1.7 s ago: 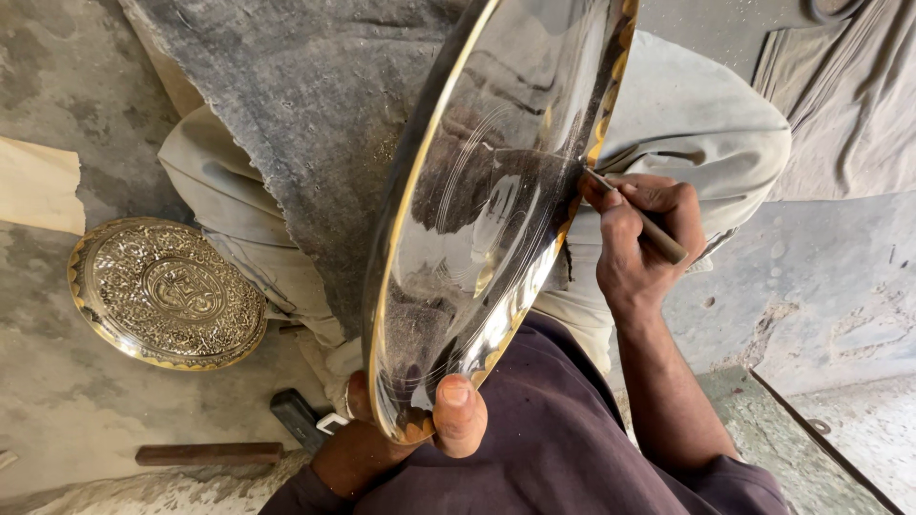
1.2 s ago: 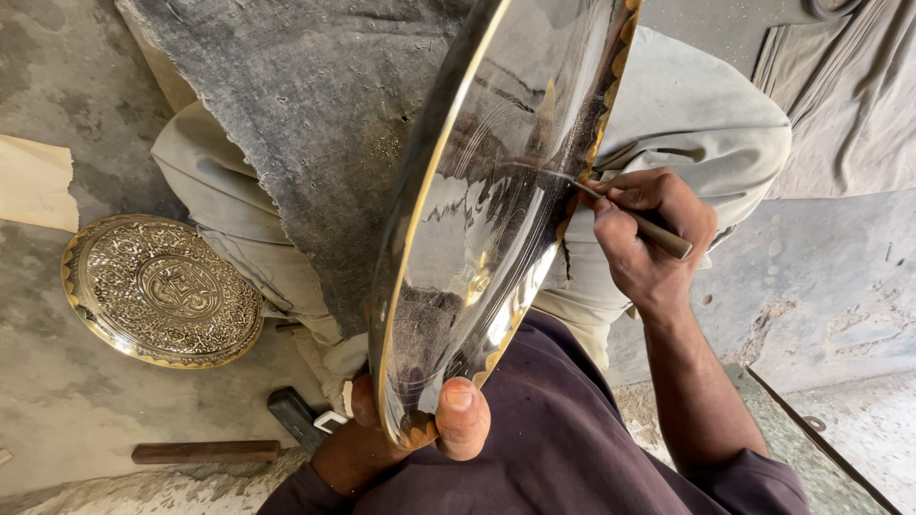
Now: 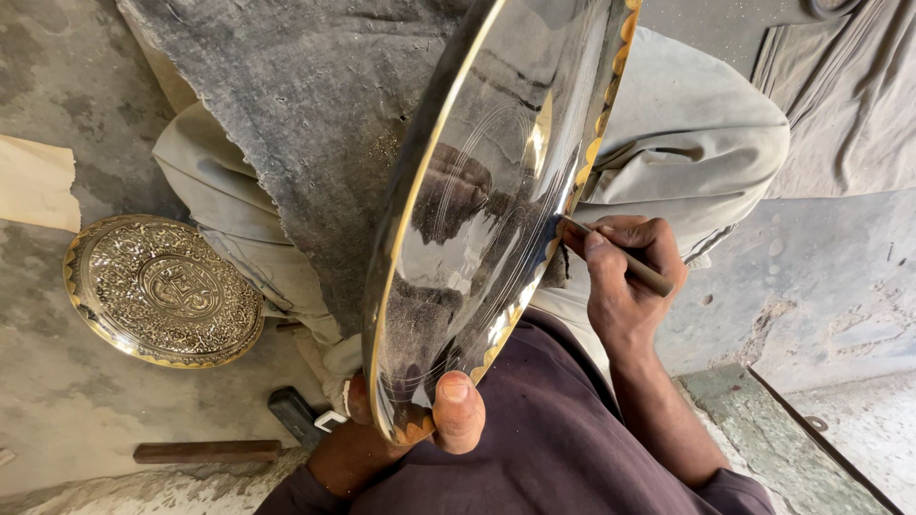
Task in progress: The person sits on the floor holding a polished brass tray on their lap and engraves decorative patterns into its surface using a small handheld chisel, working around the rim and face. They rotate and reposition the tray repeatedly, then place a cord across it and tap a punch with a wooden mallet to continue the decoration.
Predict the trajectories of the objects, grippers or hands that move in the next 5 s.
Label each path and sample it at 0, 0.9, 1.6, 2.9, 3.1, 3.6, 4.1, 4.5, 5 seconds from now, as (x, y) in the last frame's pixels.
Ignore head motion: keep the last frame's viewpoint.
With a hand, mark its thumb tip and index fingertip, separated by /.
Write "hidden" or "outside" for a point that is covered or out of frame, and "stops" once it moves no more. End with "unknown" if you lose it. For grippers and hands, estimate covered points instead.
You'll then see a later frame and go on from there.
polished brass tray with scalloped rim: (494, 193) (404, 163) (439, 162) (462, 174) (465, 175) (463, 175) (464, 174) (434, 181) (418, 187)
small engraving chisel: (618, 255) (638, 199) (630, 165) (630, 160) (633, 164) (623, 180) (622, 188) (623, 196) (600, 221)
left hand: (446, 351)/(448, 369) (417, 362)/(422, 355) (423, 313)/(365, 272) (437, 318)/(375, 246) (436, 316)/(380, 246) (435, 313)/(372, 241) (436, 310)/(357, 244) (405, 314)/(314, 241) (395, 315)/(337, 243)
right hand: (604, 239)/(611, 242) (628, 181)/(631, 185) (613, 152)/(607, 137) (609, 160)/(606, 151) (611, 165)/(607, 155) (608, 169)/(600, 165) (605, 178)/(597, 169) (601, 192)/(600, 189) (584, 206)/(580, 202)

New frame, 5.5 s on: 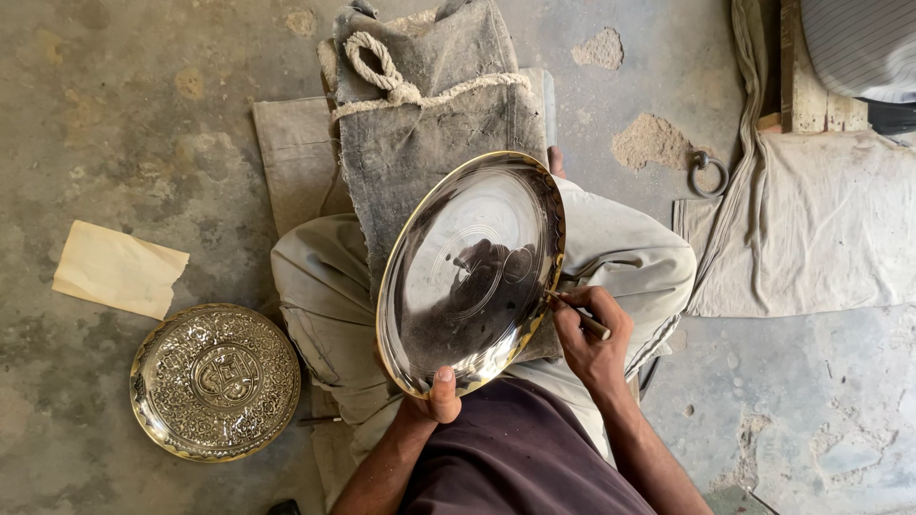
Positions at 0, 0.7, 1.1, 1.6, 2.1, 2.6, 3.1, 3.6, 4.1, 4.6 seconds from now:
polished brass tray with scalloped rim: (471, 275) (471, 277) (474, 279) (473, 280) (473, 284) (472, 285) (474, 288) (444, 255) (464, 268) (451, 263)
small engraving chisel: (580, 315) (580, 329) (579, 332) (580, 333) (581, 344) (571, 354) (568, 359) (591, 304) (590, 270) (574, 288)
left hand: (456, 362)/(442, 309) (457, 367)/(438, 313) (460, 367)/(456, 314) (453, 368)/(451, 318) (448, 373)/(451, 344) (440, 372)/(443, 356) (443, 377)/(445, 366) (318, 342)/(372, 289) (414, 366)/(386, 294) (407, 366)/(386, 318)
right hand: (569, 306)/(565, 304) (567, 317)/(565, 317) (567, 322)/(562, 324) (568, 326)/(564, 324) (571, 336)/(565, 336) (561, 343)/(559, 346) (556, 349)/(552, 349) (577, 293)/(575, 294) (577, 263)/(573, 255) (568, 279)/(567, 273)

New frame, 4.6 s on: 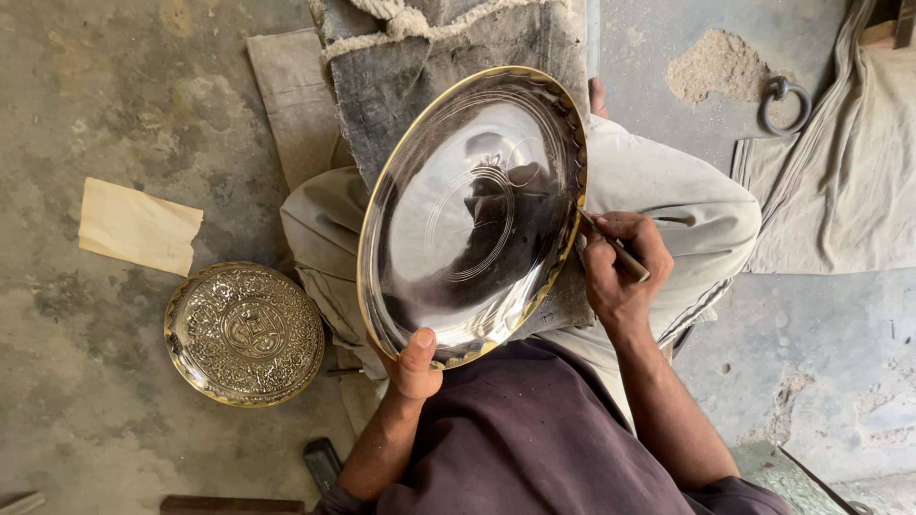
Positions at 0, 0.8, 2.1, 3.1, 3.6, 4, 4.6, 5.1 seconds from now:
small engraving chisel: (614, 246) (616, 243) (611, 267) (602, 286) (600, 294) (592, 305) (610, 263) (601, 233)
left hand: (425, 331)/(402, 279) (430, 336)/(414, 286) (432, 339)/(409, 281) (428, 341)/(407, 287) (429, 343)/(409, 291) (430, 345)/(409, 296) (436, 341)/(386, 305) (432, 360)/(352, 292)
right hand: (607, 236)/(607, 229) (606, 238)/(601, 234) (602, 261)/(593, 254) (593, 280)/(583, 274) (590, 287)/(584, 284) (584, 298)/(576, 293) (598, 254)/(592, 251) (594, 230)/(590, 218)

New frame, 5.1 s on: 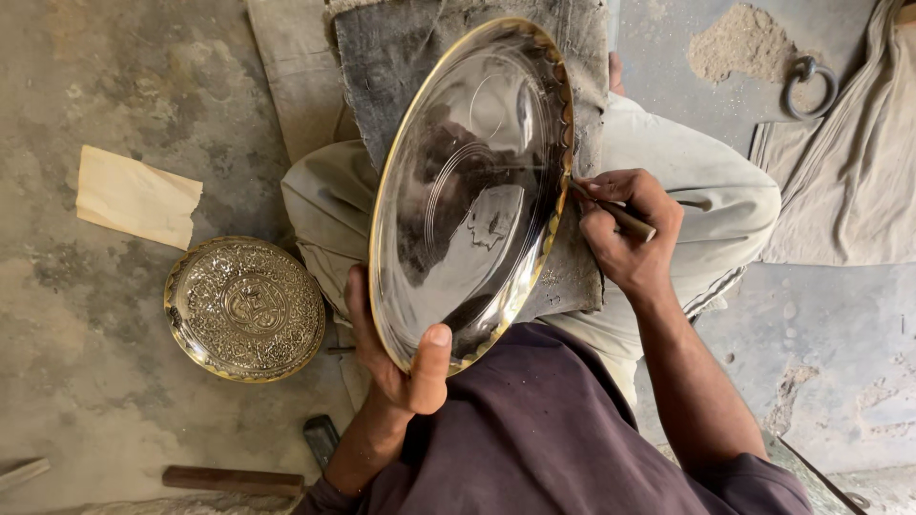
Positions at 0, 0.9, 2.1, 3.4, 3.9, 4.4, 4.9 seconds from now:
polished brass tray with scalloped rim: (471, 197) (478, 189) (439, 170) (475, 168) (473, 162) (480, 161) (482, 160)
small engraving chisel: (613, 209) (609, 202) (632, 191) (667, 193) (682, 185) (694, 185) (689, 203)
left hand: (433, 333)/(352, 261) (443, 332)/(361, 263) (360, 251)/(336, 224) (539, 200)/(545, 91) (546, 194)/(550, 85) (556, 194)/(552, 88) (556, 194)/(553, 88)
right hand: (606, 206)/(602, 193) (602, 202)/(599, 188) (622, 183)/(612, 176) (653, 184)/(650, 180) (660, 182)/(651, 172) (677, 185)/(673, 186) (675, 191)/(665, 192)

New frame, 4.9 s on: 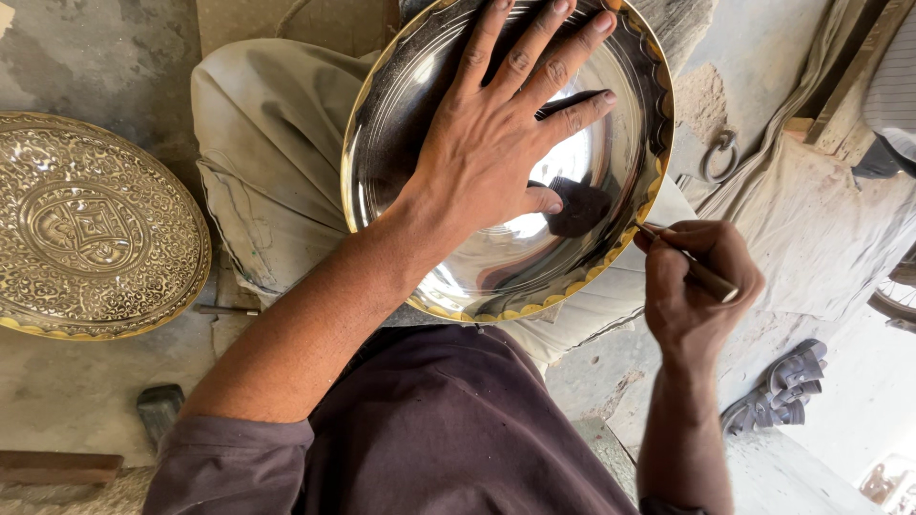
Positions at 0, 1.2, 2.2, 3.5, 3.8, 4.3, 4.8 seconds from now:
polished brass tray with scalloped rim: (507, 150) (518, 158) (571, 200) stops
small engraving chisel: (687, 262) (662, 288) (625, 278) (611, 292) (608, 296) (605, 303) (593, 308)
left hand: (557, 208)/(602, 99) (482, 76)/(462, 6) (448, 193)/(435, 184) stops
right hand: (677, 246)/(667, 243) (656, 273)/(648, 272) (624, 267)/(623, 262) (606, 278)/(601, 278) (605, 281)/(600, 284) (599, 286)/(593, 292) (590, 296)/(589, 294)

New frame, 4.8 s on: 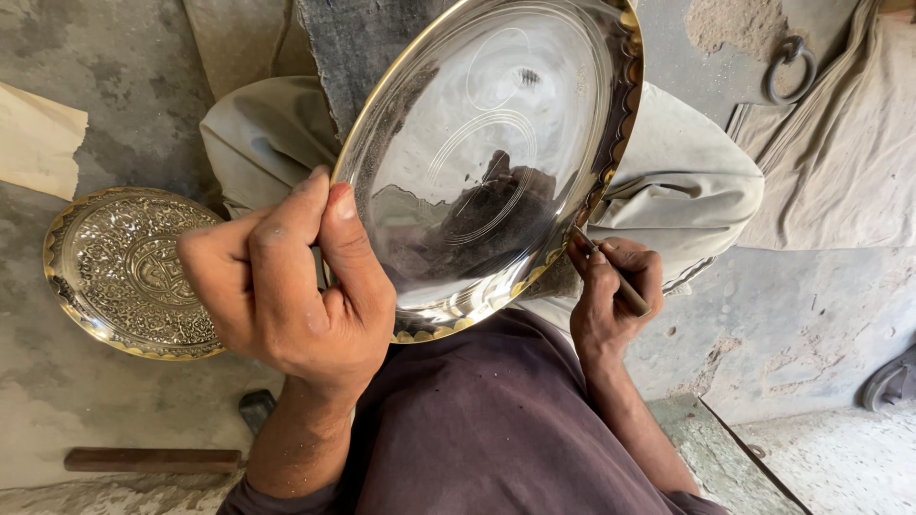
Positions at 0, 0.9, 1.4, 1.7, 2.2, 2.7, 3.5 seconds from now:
polished brass tray with scalloped rim: (485, 157) (483, 159) (448, 216) (442, 221) (423, 172) (403, 172) (302, 193)
small engraving chisel: (611, 272) (611, 275) (638, 180) (650, 158) (637, 164) (622, 161) (549, 166)
left hand: (337, 191)/(318, 176) (334, 201)/(316, 189) (284, 343)/(336, 212) (298, 276)/(311, 167) (278, 176)/(289, 64) (250, 186)/(261, 71) (150, 229)/(142, 79)
right hand: (606, 259)/(605, 257) (603, 257)/(599, 264) (623, 157)/(618, 158) (638, 134)/(631, 131) (633, 147)/(629, 140) (617, 144)/(611, 141) (558, 155)/(551, 150)

